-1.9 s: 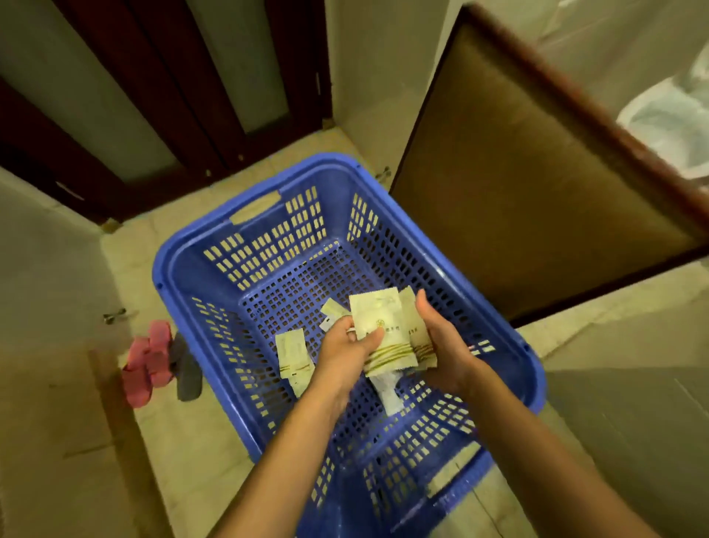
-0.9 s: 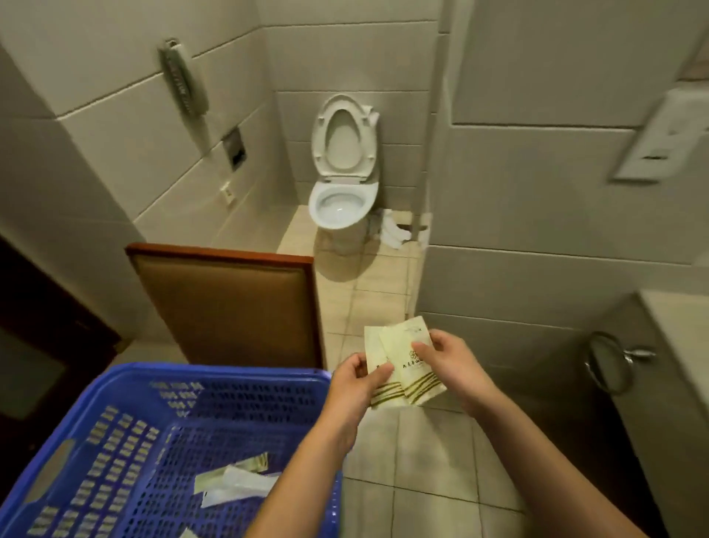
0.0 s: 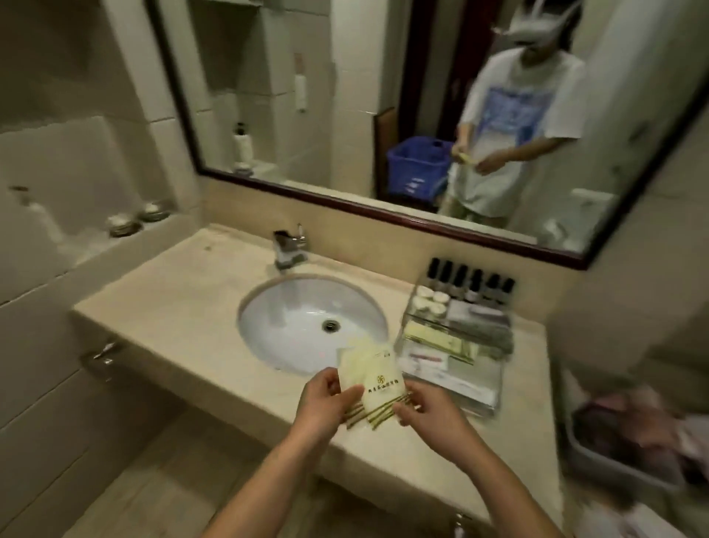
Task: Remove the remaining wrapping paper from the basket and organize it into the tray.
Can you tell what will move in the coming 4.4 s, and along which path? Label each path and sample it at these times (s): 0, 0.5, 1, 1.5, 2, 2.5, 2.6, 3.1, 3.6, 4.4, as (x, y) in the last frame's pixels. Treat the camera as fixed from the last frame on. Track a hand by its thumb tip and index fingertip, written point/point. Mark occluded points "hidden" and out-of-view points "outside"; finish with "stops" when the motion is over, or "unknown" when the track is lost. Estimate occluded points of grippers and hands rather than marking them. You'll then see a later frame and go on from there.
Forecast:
small yellow striped sachets: (372, 384) (481, 406) (462, 352) (477, 370) (484, 371) (472, 370) stops
left hand: (361, 387)/(359, 380) (470, 393)/(476, 397) (454, 338)/(452, 335) (473, 356)/(476, 358) (471, 347)/(472, 341) (461, 368)/(464, 350) (459, 369)/(461, 352) (463, 368)/(463, 355) (438, 349)/(440, 343) (322, 383)/(314, 372)
right hand: (391, 404)/(382, 388) (494, 419)/(481, 411) (475, 369)/(471, 360) (477, 377)/(478, 378) (492, 373)/(495, 378) (484, 368)/(487, 375) (489, 376)/(488, 379) (492, 382)/(492, 378) (493, 356)/(495, 356) (382, 350)/(380, 342)

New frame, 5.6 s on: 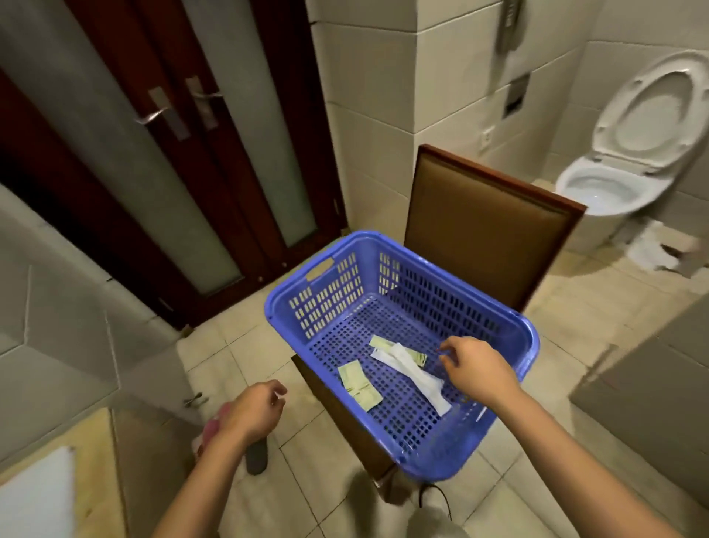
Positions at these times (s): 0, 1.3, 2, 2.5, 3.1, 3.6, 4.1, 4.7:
small yellow striped sachets: (360, 385) (364, 382) (370, 376) (380, 353) (387, 309) (376, 321) (463, 325) outside
left hand: (282, 395)/(287, 387) (356, 370)/(338, 362) (366, 367)/(357, 372) (364, 351)/(363, 350) (377, 308)/(381, 300) (369, 314)/(383, 327) (457, 360)/(471, 326) outside
right hand: (440, 350)/(440, 342) (388, 376)/(392, 374) (382, 384)/(383, 384) (401, 348)/(397, 354) (407, 301)/(402, 291) (392, 314)/(392, 305) (451, 322)/(441, 329) outside

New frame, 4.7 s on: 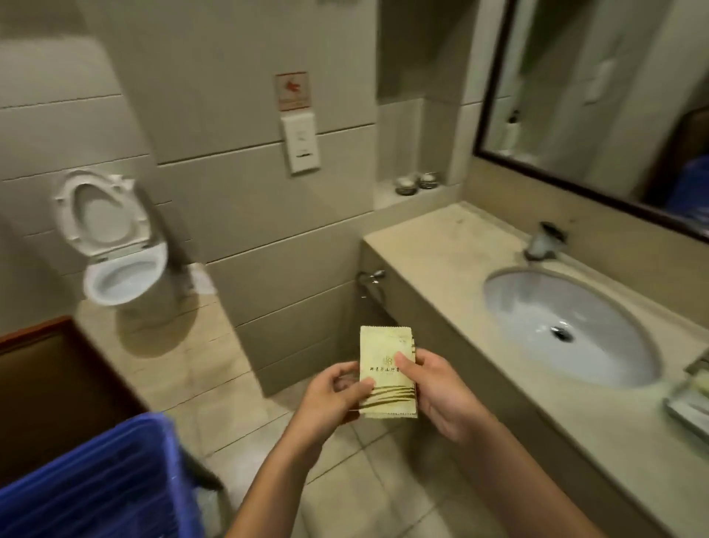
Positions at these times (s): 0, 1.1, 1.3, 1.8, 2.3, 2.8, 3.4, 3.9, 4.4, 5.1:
small yellow striped sachets: (388, 372) outside outside outside outside outside outside outside outside outside
left hand: (374, 382)/(370, 366) outside outside outside outside outside outside outside outside outside
right hand: (392, 355)/(383, 356) outside outside outside outside outside outside outside outside outside

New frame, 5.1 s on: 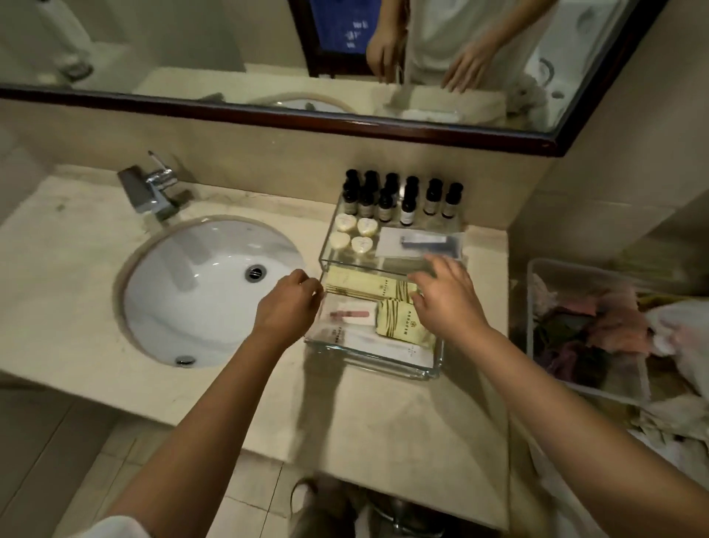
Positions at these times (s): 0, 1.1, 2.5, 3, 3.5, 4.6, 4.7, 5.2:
right hand: (413, 288)/(407, 270) outside outside outside outside outside outside outside

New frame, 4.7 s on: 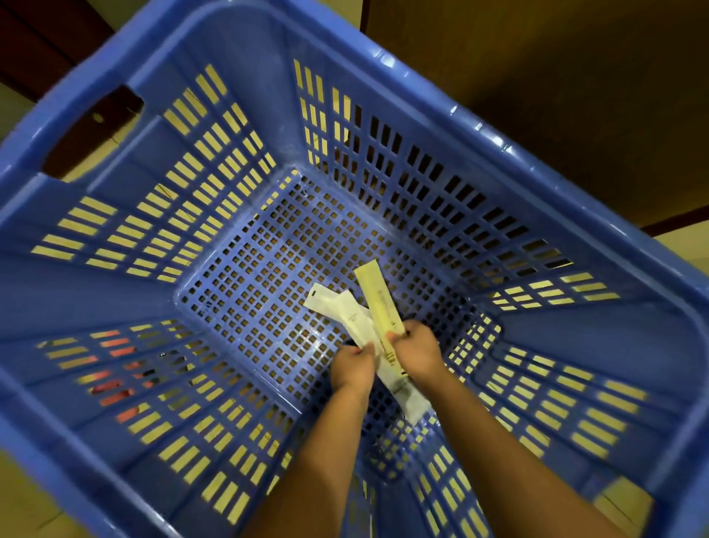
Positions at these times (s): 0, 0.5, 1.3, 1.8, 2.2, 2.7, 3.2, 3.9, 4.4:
long white packet: (380, 355) (369, 348) (469, 497) hidden hidden hidden hidden outside outside
left hand: (369, 341)/(368, 360) (365, 327)/(374, 339) unknown

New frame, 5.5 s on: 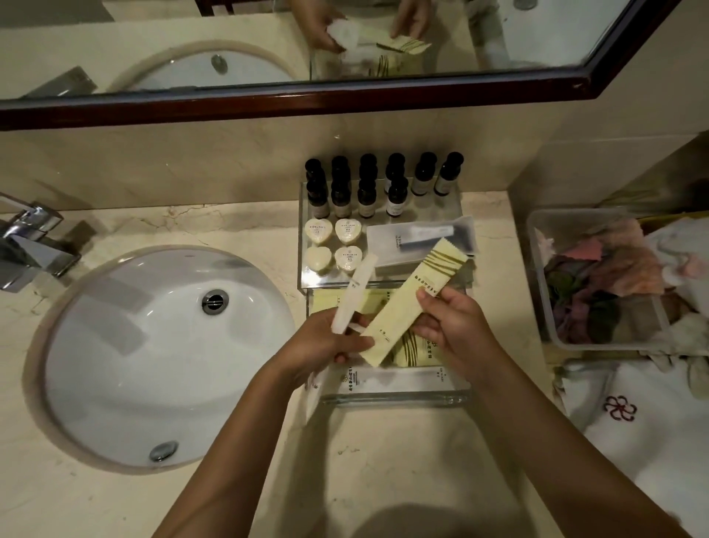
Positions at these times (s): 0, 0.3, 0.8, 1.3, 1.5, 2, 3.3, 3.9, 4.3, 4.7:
long yellow striped packet: (413, 302) (412, 324) (379, 307) (374, 301) (373, 301) (374, 301) (364, 304) stops
long white packet: (339, 327) (331, 308) (314, 325) (309, 322) (309, 322) (318, 328) (398, 385) (401, 381) (386, 379) (386, 379)
left hand: (372, 341)/(370, 327) (366, 297)/(365, 292) (332, 310)/(330, 312) (317, 306)/(319, 304) (316, 308)/(320, 306) (327, 311)/(332, 312) (350, 380)/(352, 350) (353, 385)/(353, 360) (347, 372)/(338, 346) (234, 470)/(219, 431)
right hand: (416, 294)/(408, 286) (394, 305)/(386, 293) (431, 311)/(433, 304) (419, 298)/(425, 299) (418, 295)/(424, 297) (430, 288)/(427, 296) (451, 371)/(452, 355) (454, 372)/(443, 356) (445, 348)/(439, 338) (363, 359)/(363, 351)

